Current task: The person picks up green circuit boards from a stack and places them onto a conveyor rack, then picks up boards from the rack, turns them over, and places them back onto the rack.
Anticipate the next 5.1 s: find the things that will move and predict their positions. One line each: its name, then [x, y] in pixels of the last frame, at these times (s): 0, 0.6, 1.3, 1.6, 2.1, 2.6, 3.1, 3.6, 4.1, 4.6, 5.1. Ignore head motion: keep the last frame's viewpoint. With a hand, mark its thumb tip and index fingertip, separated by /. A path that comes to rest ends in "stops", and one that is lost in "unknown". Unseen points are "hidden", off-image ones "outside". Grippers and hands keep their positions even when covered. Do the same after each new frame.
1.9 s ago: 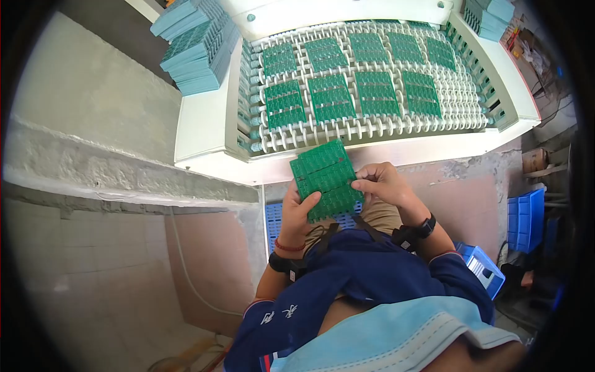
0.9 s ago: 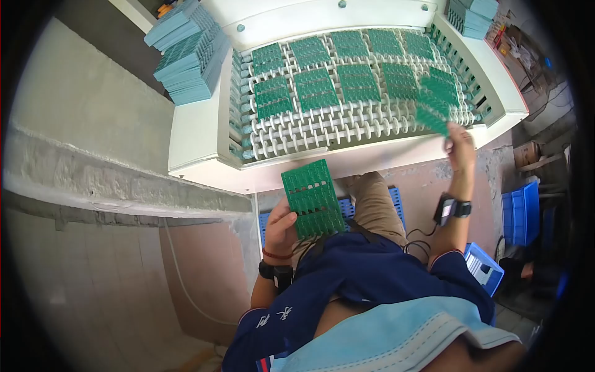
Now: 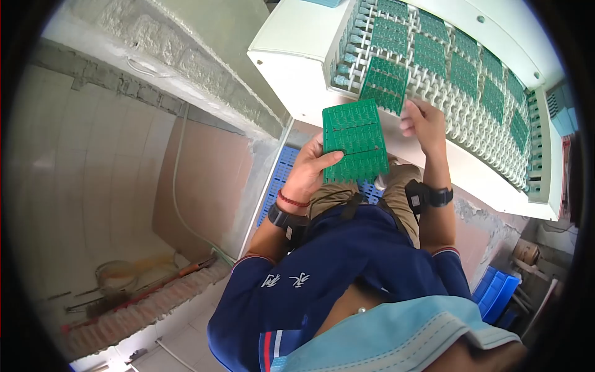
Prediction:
small bunch of green circuit boards: [354, 141] [377, 130] [400, 144] [411, 143] [404, 151] [405, 150] [388, 144] [391, 144] [429, 109] [412, 79] [414, 74]
green circuit board: [384, 86] [459, 20] stops
green circuit board: hidden [424, 102] [469, 37] stops
green circuit board: hidden hidden [502, 142] [525, 99] stops
green circuit board: hidden hidden hidden hidden [525, 145] [536, 138] stops
green circuit board: hidden hidden hidden hidden hidden hidden hidden hidden hidden [501, 131] [515, 117]
left hand: [341, 154]/[345, 132] [370, 134]/[372, 120] [374, 152]/[382, 133] [388, 150]/[392, 136] [363, 153]/[382, 138] [371, 157]/[384, 144] [370, 153]/[378, 139] [377, 153]/[379, 138] [410, 96]/[414, 93] [410, 105]/[408, 79] [408, 99]/[401, 75]
right hand: [408, 100]/[403, 104] [438, 118]/[436, 125] [510, 159]/[511, 161] [423, 169]/[420, 170] [522, 169]/[516, 176] [474, 156]/[471, 156] [403, 159]/[401, 159] [411, 158]/[409, 158] [442, 122]/[436, 127] [486, 134]/[484, 143] [529, 171]/[529, 175]

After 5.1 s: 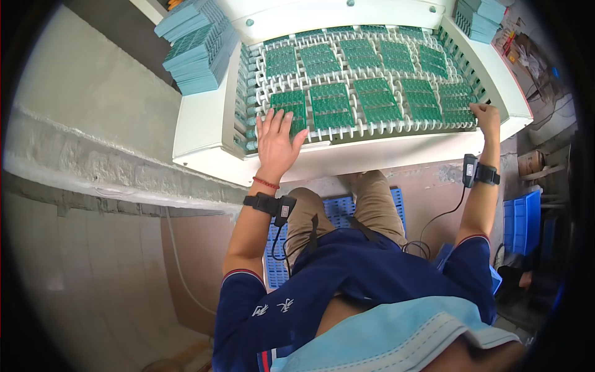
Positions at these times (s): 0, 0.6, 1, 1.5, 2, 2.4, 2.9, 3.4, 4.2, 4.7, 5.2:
small bunch of green circuit boards: [288, 113] [273, 65] stops
thick bunch of green circuit boards: hidden [186, 45] [186, 45] [191, 47] [191, 54] [190, 56] [205, 117] [311, 169] [290, 182] [275, 184] [273, 195]
green circuit board: [457, 102] [432, 60] stops
left hand: [305, 131]/[290, 115] [297, 119]/[279, 101] [211, 46]/[188, 41] [193, 59]/[171, 53] [178, 58]/[187, 69] [178, 60]/[185, 61] [183, 133]/[198, 121] [301, 183]/[306, 171] [283, 191]/[291, 176] [272, 195]/[278, 182] [255, 207]/[271, 195]
right hand: [471, 104]/[474, 107] [386, 122]/[389, 126] [388, 121]/[390, 126] [389, 118]/[392, 124] [390, 119]/[393, 125] [390, 119]/[392, 124] [390, 119]/[393, 124] [327, 175]/[322, 169] [318, 183]/[323, 186] [304, 178]/[309, 181] [311, 123]/[312, 129]

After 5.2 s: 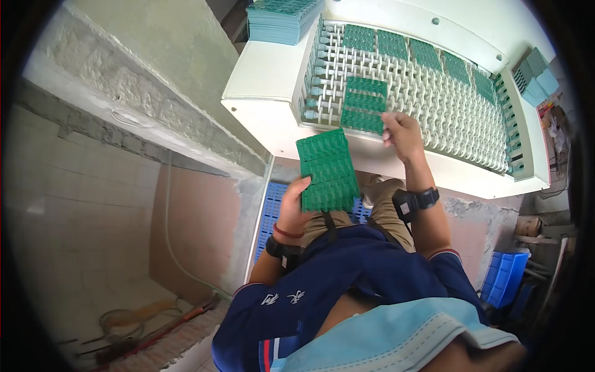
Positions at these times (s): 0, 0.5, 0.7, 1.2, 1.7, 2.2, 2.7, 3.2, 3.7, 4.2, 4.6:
thick bunch of green circuit boards: [328, 171] [340, 160] [339, 162] [343, 167] [374, 160] [370, 160] [373, 164] [326, 176] [336, 172] [342, 161] [348, 165]
green circuit board: [363, 105] [363, 34] stops
green circuit board: hidden hidden [383, 116] [405, 55] stops
green circuit board: hidden hidden hidden [432, 112] [434, 60] stops
green circuit board: hidden hidden hidden [453, 115] [465, 75] stops
green circuit board: hidden hidden hidden hidden hidden [497, 122] [487, 86] stops
green circuit board: hidden hidden hidden hidden hidden hidden hidden [378, 117] [364, 66] stops
green circuit board: hidden hidden hidden hidden hidden hidden hidden hidden hidden [410, 110] [409, 89]
left hand: [304, 179]/[323, 171] [329, 166]/[338, 156] [323, 161]/[336, 152] [324, 170]/[340, 161] [363, 168]/[369, 155] [360, 165]/[364, 152] [362, 168]/[367, 157] [305, 184]/[323, 169] [320, 182]/[329, 167] [336, 165]/[340, 152] [334, 170]/[345, 158]
right hand: [384, 114]/[381, 120] [369, 164]/[368, 168] [401, 123]/[399, 132] [469, 121]/[470, 127] [430, 161]/[425, 159] [504, 138]/[501, 141] [417, 166]/[413, 168] [399, 130]/[396, 140] [378, 155]/[377, 164] [419, 123]/[421, 132] [472, 134]/[474, 138]

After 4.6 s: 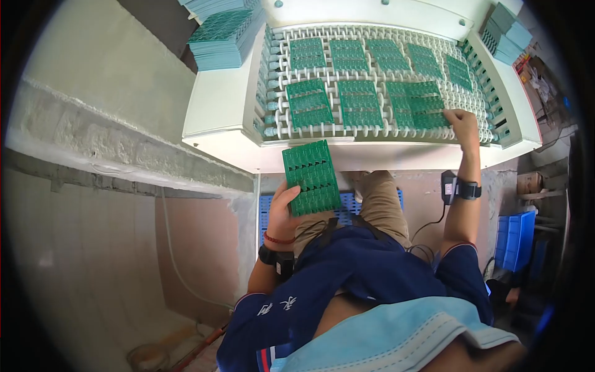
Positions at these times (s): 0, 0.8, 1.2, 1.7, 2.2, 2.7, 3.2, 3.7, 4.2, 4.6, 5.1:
thick bunch of green circuit boards: [311, 178] [347, 168] [340, 171] [329, 173] [299, 193] [300, 198] [336, 165] [333, 168] [333, 174] [336, 179] [326, 182]
green circuit board: [403, 104] [396, 77] stops
green circuit board: [427, 105] [435, 87] stops
green circuit board: hidden [417, 115] [474, 102] [462, 82] stops
green circuit board: hidden hidden hidden hidden [338, 129] [298, 124] [312, 78] stops
green circuit board: hidden hidden hidden hidden hidden [333, 121] [365, 96] stops
green circuit board: hidden hidden hidden hidden hidden hidden hidden [413, 104] [405, 85] stops
green circuit board: hidden hidden hidden hidden hidden hidden hidden [430, 105] [441, 93] stops
green circuit board: hidden hidden hidden hidden hidden hidden hidden hidden [473, 111] [460, 77] [460, 77]
left hand: [297, 186]/[308, 170] [333, 173]/[345, 158] [318, 179]/[330, 163] [322, 185]/[327, 169] [269, 197]/[288, 184] [274, 201]/[292, 191] [324, 170]/[330, 156] [322, 172]/[328, 159] [320, 177]/[328, 165] [316, 187]/[329, 168] [314, 193]/[320, 177]
right hand: [445, 112]/[448, 115] [434, 135]/[431, 137] [486, 118]/[491, 118] [357, 175]/[359, 177] [371, 133]/[370, 139] [358, 124]/[358, 129] [370, 162]/[368, 167] [442, 109]/[443, 119] [489, 119]/[492, 122] [390, 160]/[388, 161] [355, 184]/[355, 186]

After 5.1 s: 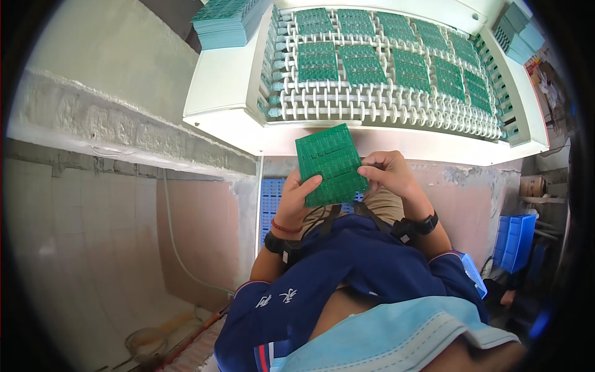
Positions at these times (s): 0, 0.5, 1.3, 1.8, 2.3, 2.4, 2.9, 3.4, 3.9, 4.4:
thick bunch of green circuit boards: [331, 166] [318, 173] [333, 178] [351, 152] [366, 138] [363, 138] [365, 139] [345, 152] [335, 162] [326, 156]
green circuit board: hidden [333, 139] [341, 86] stops
green circuit board: hidden hidden [409, 99] [430, 85] stops
green circuit board: hidden hidden hidden hidden [417, 105] [449, 91] [454, 77] stops
green circuit board: hidden hidden hidden hidden hidden hidden hidden [471, 86] [464, 58] [464, 58]
left hand: [318, 177]/[325, 160] [305, 170]/[318, 159] [311, 185]/[328, 170] [344, 164]/[349, 149] [362, 150]/[363, 131] [359, 152]/[360, 131] [365, 166]/[363, 134] [344, 177]/[342, 145] [336, 188]/[335, 162] [304, 170]/[319, 156]
right hand: [362, 170]/[361, 172] [362, 149]/[361, 155] [428, 106]/[428, 111] [387, 153]/[385, 155] [436, 125]/[432, 126] [465, 112]/[461, 113] [423, 133]/[423, 129] [485, 113]/[481, 116] [472, 113]/[473, 113] [354, 165]/[356, 168]

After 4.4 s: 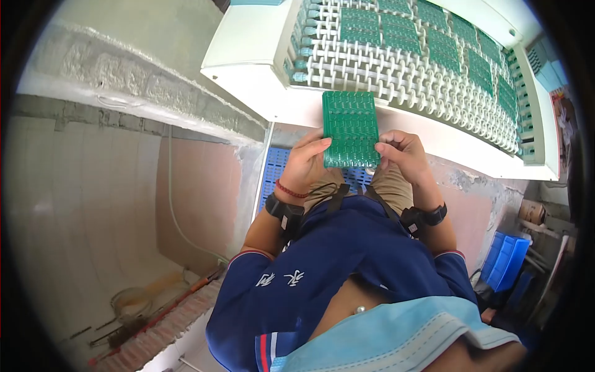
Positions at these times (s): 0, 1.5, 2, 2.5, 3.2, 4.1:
thick bunch of green circuit boards: [351, 129] [327, 128] [323, 132] [338, 133] [340, 134] [362, 119]
green circuit board: hidden [352, 79] [351, 49] stops
green circuit board: hidden hidden [394, 63] [437, 55] [441, 41] [441, 41]
green circuit board: hidden hidden hidden hidden [487, 90] [500, 78]
left hand: [326, 140]/[343, 128] [314, 133]/[320, 123] [310, 140]/[317, 132] [325, 140]/[333, 130] [327, 140]/[334, 128] [354, 128]/[356, 113]
right hand: [377, 144]/[378, 148] [380, 90]/[379, 98] [420, 78]/[425, 88] [444, 73]/[441, 80] [499, 102]/[498, 106] [521, 120]/[519, 122]

